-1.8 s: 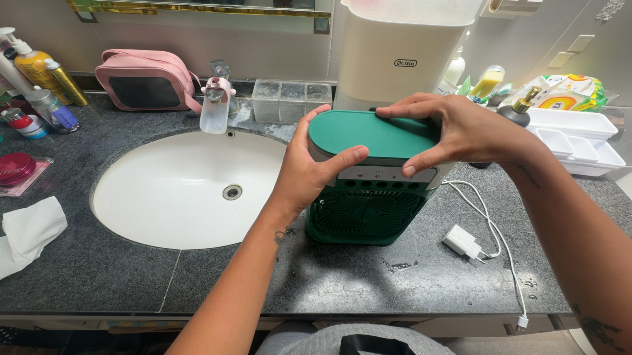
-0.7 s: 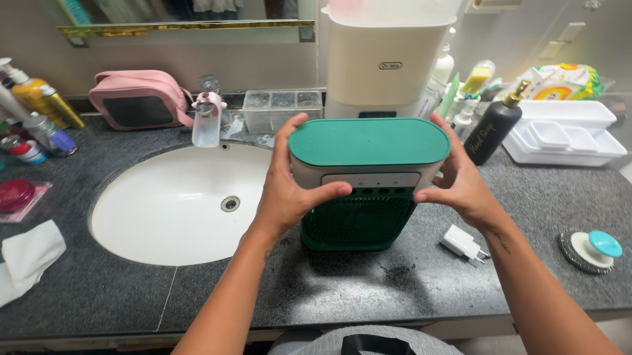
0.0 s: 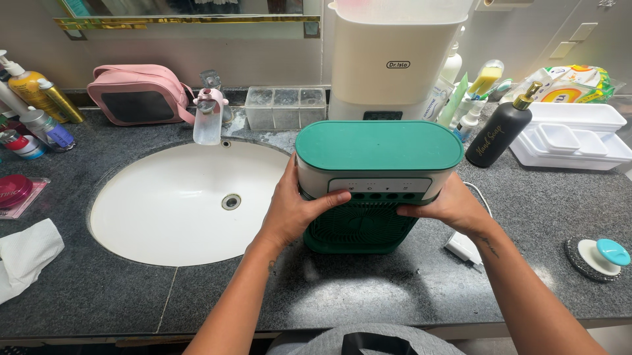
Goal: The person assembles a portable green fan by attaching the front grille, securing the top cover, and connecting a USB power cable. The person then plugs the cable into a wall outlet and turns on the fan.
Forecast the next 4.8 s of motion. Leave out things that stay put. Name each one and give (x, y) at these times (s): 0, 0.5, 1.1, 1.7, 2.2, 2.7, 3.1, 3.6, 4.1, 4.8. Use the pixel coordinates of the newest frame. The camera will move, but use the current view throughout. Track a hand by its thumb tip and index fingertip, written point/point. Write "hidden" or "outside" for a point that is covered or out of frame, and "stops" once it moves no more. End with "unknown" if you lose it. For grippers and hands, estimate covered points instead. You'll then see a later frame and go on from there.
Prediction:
green portable fan: (371, 185) (388, 172) (394, 170) (386, 172) (381, 172) (380, 176) stops
white USB power adapter: (463, 248) (463, 248) (463, 248) (463, 248) (463, 248) (463, 248) (463, 248) (463, 248) (485, 253) (470, 237)
white USB cable: (481, 197) (481, 197) (481, 197) (481, 197) (481, 197) (481, 197) (481, 197) (481, 197) (508, 228) (515, 209)
left hand: (350, 198)/(321, 147) (364, 161)/(341, 104) (337, 88)/(351, 98) (354, 70)/(392, 91) (384, 77)/(410, 101) (400, 93)/(412, 118) (408, 119)/(366, 80) (434, 185)/(398, 63) (461, 261)/(492, 240) (467, 219)/(481, 232)
right hand: (402, 216)/(402, 172) (408, 202)/(423, 166) (384, 201)/(427, 171) (351, 232)/(412, 174) (352, 234)/(405, 180) (365, 242)/(395, 194) (500, 243)/(502, 226) (522, 271)/(512, 255) (538, 318)/(546, 323) (549, 263)/(529, 261)

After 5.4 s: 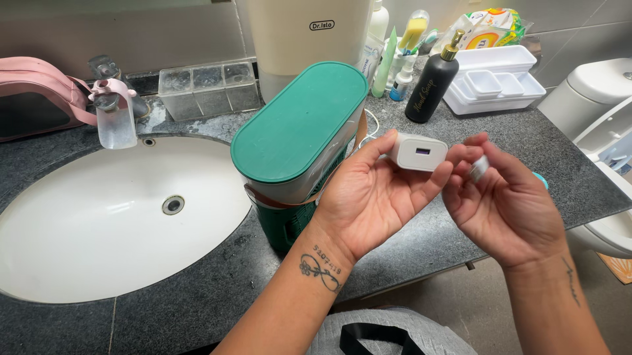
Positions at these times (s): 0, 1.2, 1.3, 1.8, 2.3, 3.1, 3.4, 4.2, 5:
white USB power adapter: (419, 152) (408, 163) (406, 159) (411, 149) (420, 152) (403, 161) (399, 166) (398, 156) (390, 173)
white USB cable: (478, 170) (439, 147) (439, 132) (456, 148) (469, 146) (460, 159) (472, 154) (480, 154) (515, 156)
left hand: (390, 129)/(435, 141) (386, 138)/(428, 147) (381, 136)/(434, 145) (412, 142)/(419, 128) (415, 152)/(432, 152) (388, 156)/(411, 156) (384, 159)/(402, 157) (395, 153)/(398, 149) (388, 151)/(403, 169)
right hand: (492, 149)/(478, 145) (453, 137)/(402, 150) (456, 142)/(411, 145) (433, 171)/(415, 156) (449, 162)/(433, 159) (473, 154)/(449, 142) (455, 156)/(444, 148) (459, 152)/(451, 143) (435, 194)/(430, 188)

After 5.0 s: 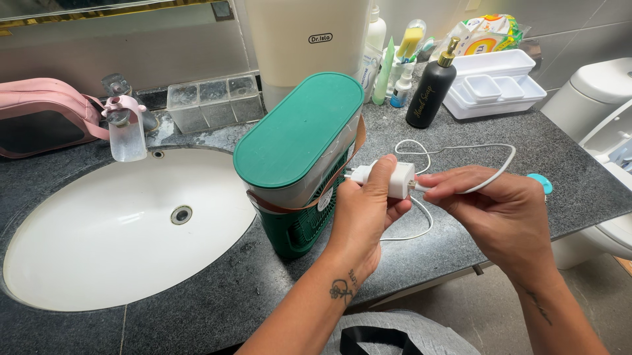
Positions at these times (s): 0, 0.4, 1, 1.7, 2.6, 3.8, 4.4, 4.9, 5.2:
green portable fan: (299, 166) (299, 166) (299, 166) (299, 166) (299, 166) (299, 166) (307, 163) (287, 153) (280, 152)
white USB power adapter: (391, 178) (391, 178) (392, 204) (364, 221) hidden (387, 237) stops
white USB cable: (499, 158) (489, 160) (476, 240) (490, 200) (486, 160) (436, 283) (413, 300) (440, 242) (444, 239)
left hand: (388, 157)/(404, 175) (389, 156)/(403, 177) (420, 219)/(408, 208) (380, 232)/(365, 231) (384, 165)/(428, 209) (407, 196)/(389, 144) (299, 156)/(265, 98) (258, 130)/(240, 93) (254, 130)/(235, 93)
right hand: (436, 198)/(431, 193) (425, 198)/(421, 191) (516, 162)/(500, 166) (597, 47)/(574, 60) (492, 207)/(450, 208) (579, 43)/(545, 56) (354, 154)/(352, 145) (299, 126)/(299, 120) (293, 124)/(295, 117)

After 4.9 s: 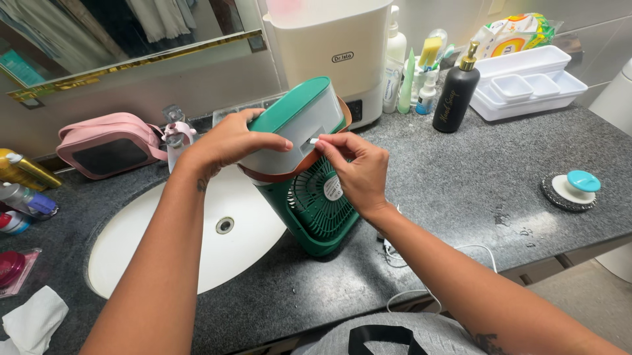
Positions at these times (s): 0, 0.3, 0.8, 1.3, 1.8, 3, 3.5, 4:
white USB cable: (464, 248) (467, 246) (465, 243) (465, 244) (419, 281) (418, 283) (414, 276) (407, 273)
left hand: (284, 149)/(270, 119) (281, 150)/(267, 119) (280, 148)/(268, 119) (280, 147)/(267, 117) (285, 151)/(232, 125) (293, 159)/(263, 139) stops

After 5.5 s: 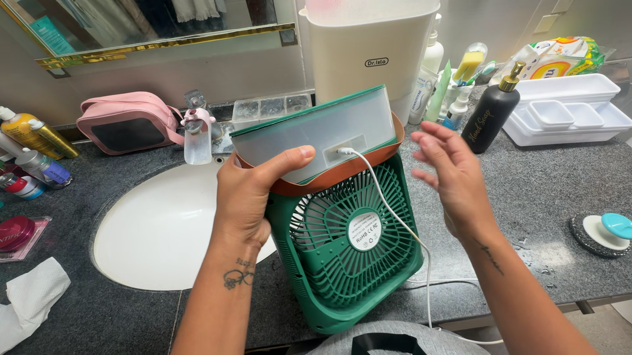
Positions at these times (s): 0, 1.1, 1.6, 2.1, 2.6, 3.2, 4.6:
green portable fan: (336, 207) (349, 202) (398, 180) (407, 185) (386, 198) (364, 209) (325, 165)
white USB cable: (420, 245) (428, 245) (429, 272) (429, 299) (429, 326) (430, 320) (422, 267)
left hand: (304, 155)/(291, 136) (293, 125)/(302, 122) (307, 96)/(313, 98) (311, 136)/(319, 183) (305, 150)/(332, 159) (304, 148)/(322, 166) (286, 134)/(287, 141)
right hand: (428, 140)/(422, 125) (407, 151)/(386, 160) (384, 175)/(356, 189) (408, 178)/(374, 194) (431, 168)/(386, 186) (416, 165)/(392, 176) (411, 220)/(418, 215)

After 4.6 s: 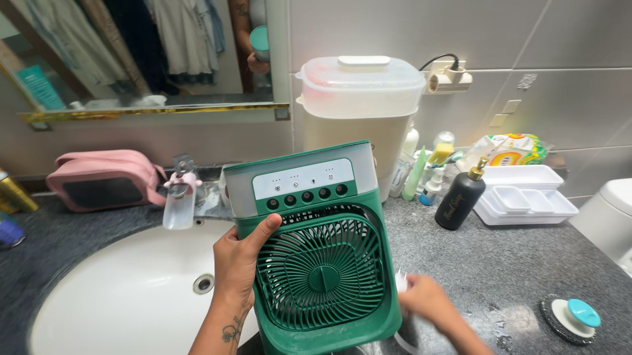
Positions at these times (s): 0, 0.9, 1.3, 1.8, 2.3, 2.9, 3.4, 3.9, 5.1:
green portable fan: (312, 248) (313, 180) (300, 172) (287, 153) (283, 149) (282, 149) (278, 151) (289, 154) (365, 220)
white USB power adapter: (401, 284) (433, 94) (429, 87) (425, 86) hidden hidden hidden (423, 81) (423, 81)
white USB cable: (405, 344) (409, 137) (422, 128) (414, 140) hidden hidden hidden hidden hidden
left hand: (274, 219)/(273, 220) (270, 153)/(269, 158) (258, 155)/(254, 155) (240, 148)/(231, 147) (238, 148)/(227, 144) (236, 146)/(227, 146) (232, 148)/(223, 146) (236, 137)/(235, 137) (321, 166)/(331, 180)
right hand: (392, 292)/(398, 284) (440, 89)/(427, 100) (430, 88)/(429, 91) (425, 81)/(423, 89) (409, 71)/(400, 76) (400, 67)/(391, 76) (405, 67)/(396, 79) (440, 73)/(429, 87) (437, 209)/(405, 217)

